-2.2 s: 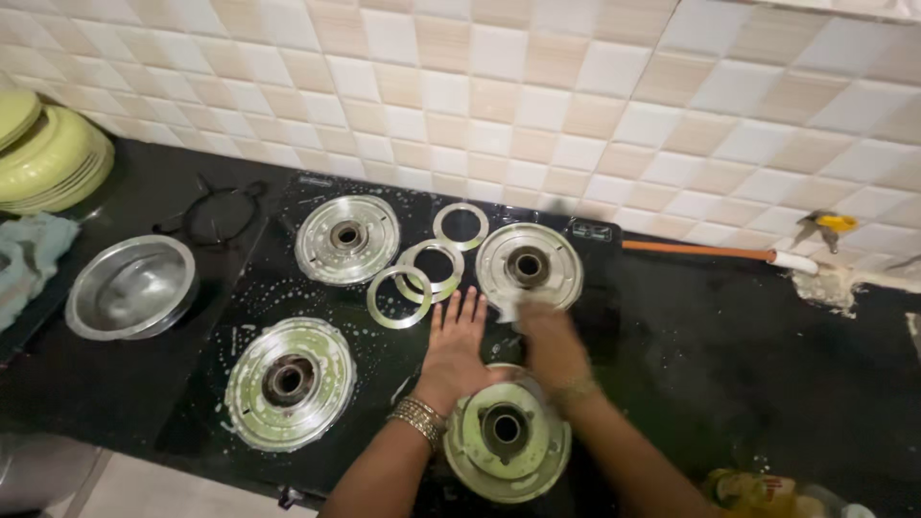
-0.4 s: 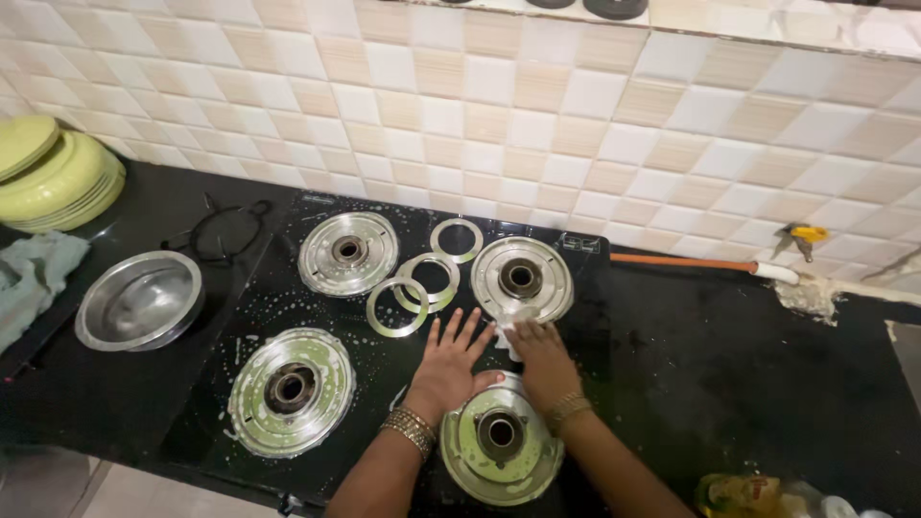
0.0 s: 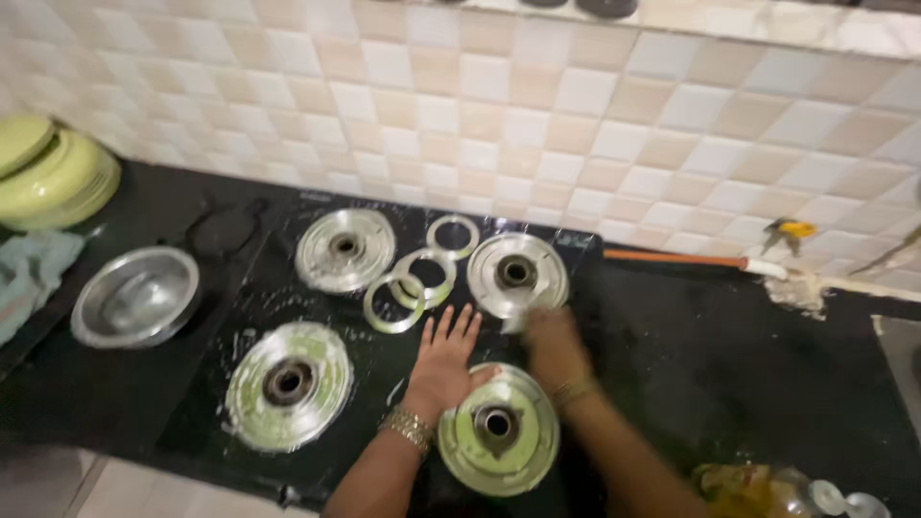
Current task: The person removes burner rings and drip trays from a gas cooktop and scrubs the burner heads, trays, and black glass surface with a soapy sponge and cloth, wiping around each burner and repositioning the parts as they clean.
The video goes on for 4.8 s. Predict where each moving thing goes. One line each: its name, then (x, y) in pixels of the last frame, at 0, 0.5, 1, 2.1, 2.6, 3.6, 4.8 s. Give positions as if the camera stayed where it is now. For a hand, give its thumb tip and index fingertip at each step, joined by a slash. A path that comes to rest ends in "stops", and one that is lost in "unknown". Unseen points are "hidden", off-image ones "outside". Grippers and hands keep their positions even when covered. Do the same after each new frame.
white soapy scrubbing cloth: (524, 319) (497, 308) (575, 339) (567, 345) (547, 241) (462, 225) hidden
small steel burner ring: (452, 237) (452, 237) (452, 237) (452, 237) (452, 237) (431, 282) (445, 336)
flat steel burner ring: (393, 302) (393, 302) (393, 302) (393, 302) (393, 302) (375, 320) (370, 336)
wide steel burner ring: (423, 278) (423, 278) (423, 278) (423, 278) (423, 278) (388, 329) (378, 348)
left hand: (499, 371)/(475, 314) (492, 372)/(475, 317) (498, 376)/(506, 338) (516, 376)/(502, 319) (512, 367)/(488, 312) (443, 320)/(439, 308) (443, 370)/(439, 340)
right hand: (539, 341)/(535, 308) (485, 347)/(493, 305) (556, 361)/(570, 337) (547, 368)/(562, 328) (519, 248)/(541, 221) (452, 246)/(451, 220) (456, 308)/(455, 298)

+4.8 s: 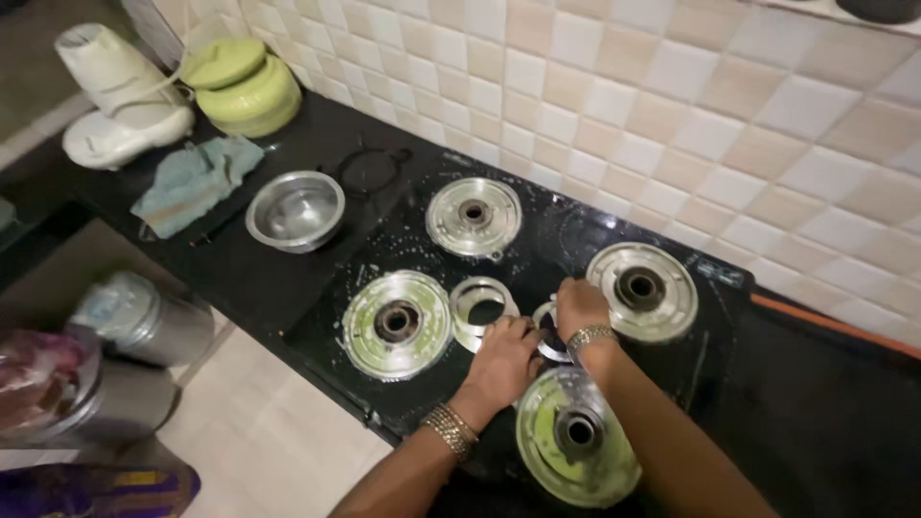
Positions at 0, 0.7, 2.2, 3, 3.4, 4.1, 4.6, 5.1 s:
white soapy scrubbing cloth: hidden (617, 330) (593, 382) (553, 370) (549, 348) (517, 332) (518, 323) (537, 321)
small steel burner ring: (555, 331) (566, 344) (585, 369) (540, 352) (529, 338) (503, 367) (497, 350) (514, 313)
left hand: (540, 362)/(544, 332) (551, 325)/(557, 333) (568, 339)/(565, 358) (518, 338)/(527, 346) (509, 319)/(515, 345) (505, 317)/(507, 327) (498, 304)/(501, 319) (496, 290)/(504, 319)
right hand: (565, 305)/(567, 295) (627, 318)/(611, 310) (600, 377)/(583, 360) (564, 354)/(549, 342) (557, 333)/(542, 330) (524, 337)/(519, 334) (528, 317)/(519, 312) (545, 310)/(532, 306)

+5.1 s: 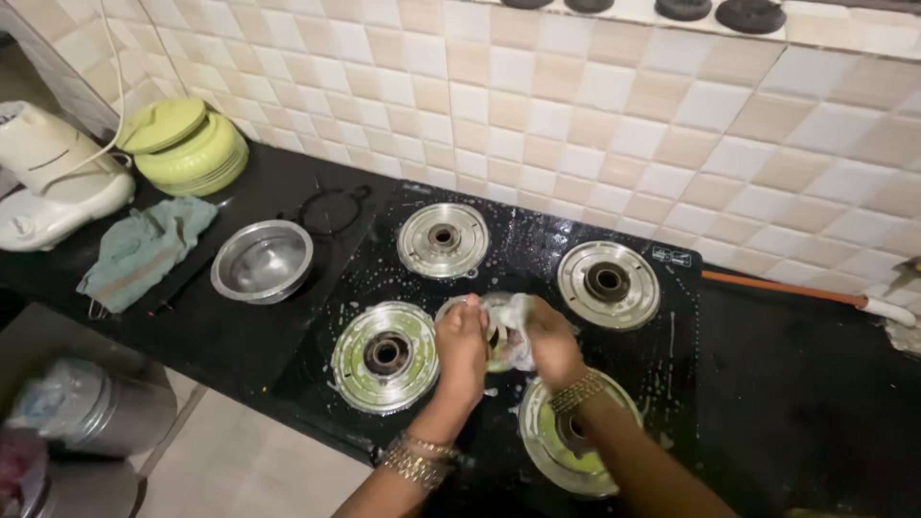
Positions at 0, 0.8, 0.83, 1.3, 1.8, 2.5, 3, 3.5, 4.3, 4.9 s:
white soapy scrubbing cloth: (517, 328) (517, 337) (519, 334) (517, 334) (521, 339) (520, 315) (528, 335) (548, 334) (500, 382) (515, 368)
small steel burner ring: (497, 322) (499, 320) (501, 319) (500, 309) (505, 316) (508, 347) (502, 325) (494, 336) (482, 355) (467, 398)
left hand: (474, 305)/(487, 331) (489, 303)/(491, 317) (495, 301)/(495, 314) (473, 295)/(488, 317) (484, 292)/(491, 324) (508, 297)/(507, 322) (468, 301)/(490, 310) (459, 317)/(492, 321) (457, 342)/(475, 364) (450, 359)/(444, 355)
right hand: (522, 317)/(510, 315) (521, 323)/(507, 317) (524, 319)/(511, 314) (528, 318)/(514, 311) (530, 322)/(512, 317) (531, 318)/(525, 315) (536, 339)/(532, 325) (552, 337)/(546, 324) (491, 366)/(488, 365) (499, 339)/(488, 329)

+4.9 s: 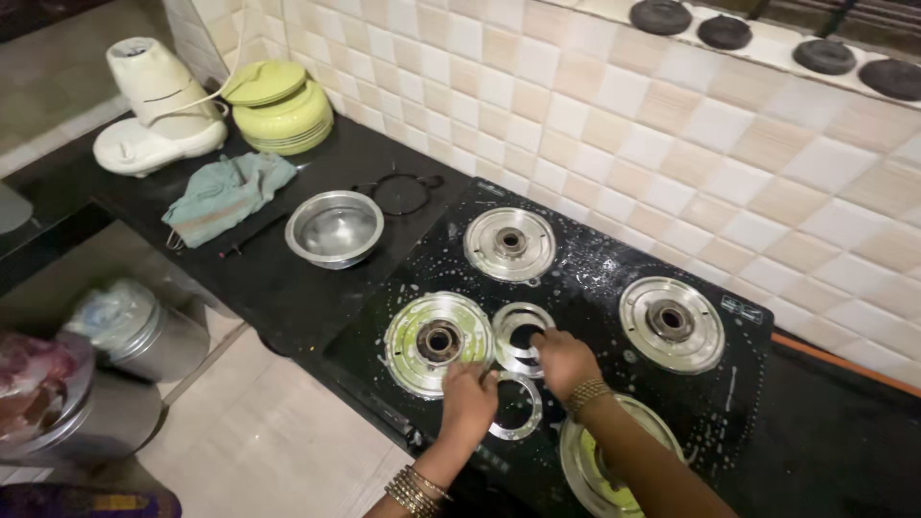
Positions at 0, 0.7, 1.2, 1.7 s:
white soapy scrubbing cloth: (559, 387) (589, 372) (570, 374) (583, 357)
flat steel burner ring: (524, 331) (534, 354) (560, 381) (567, 374)
left hand: (497, 362)/(490, 357) (503, 338)/(503, 339) (539, 340)/(547, 361) (558, 343)/(551, 355)
right hand: (545, 354)/(535, 342) (596, 362)/(591, 347) (580, 368)/(580, 335) (586, 351)/(577, 345)

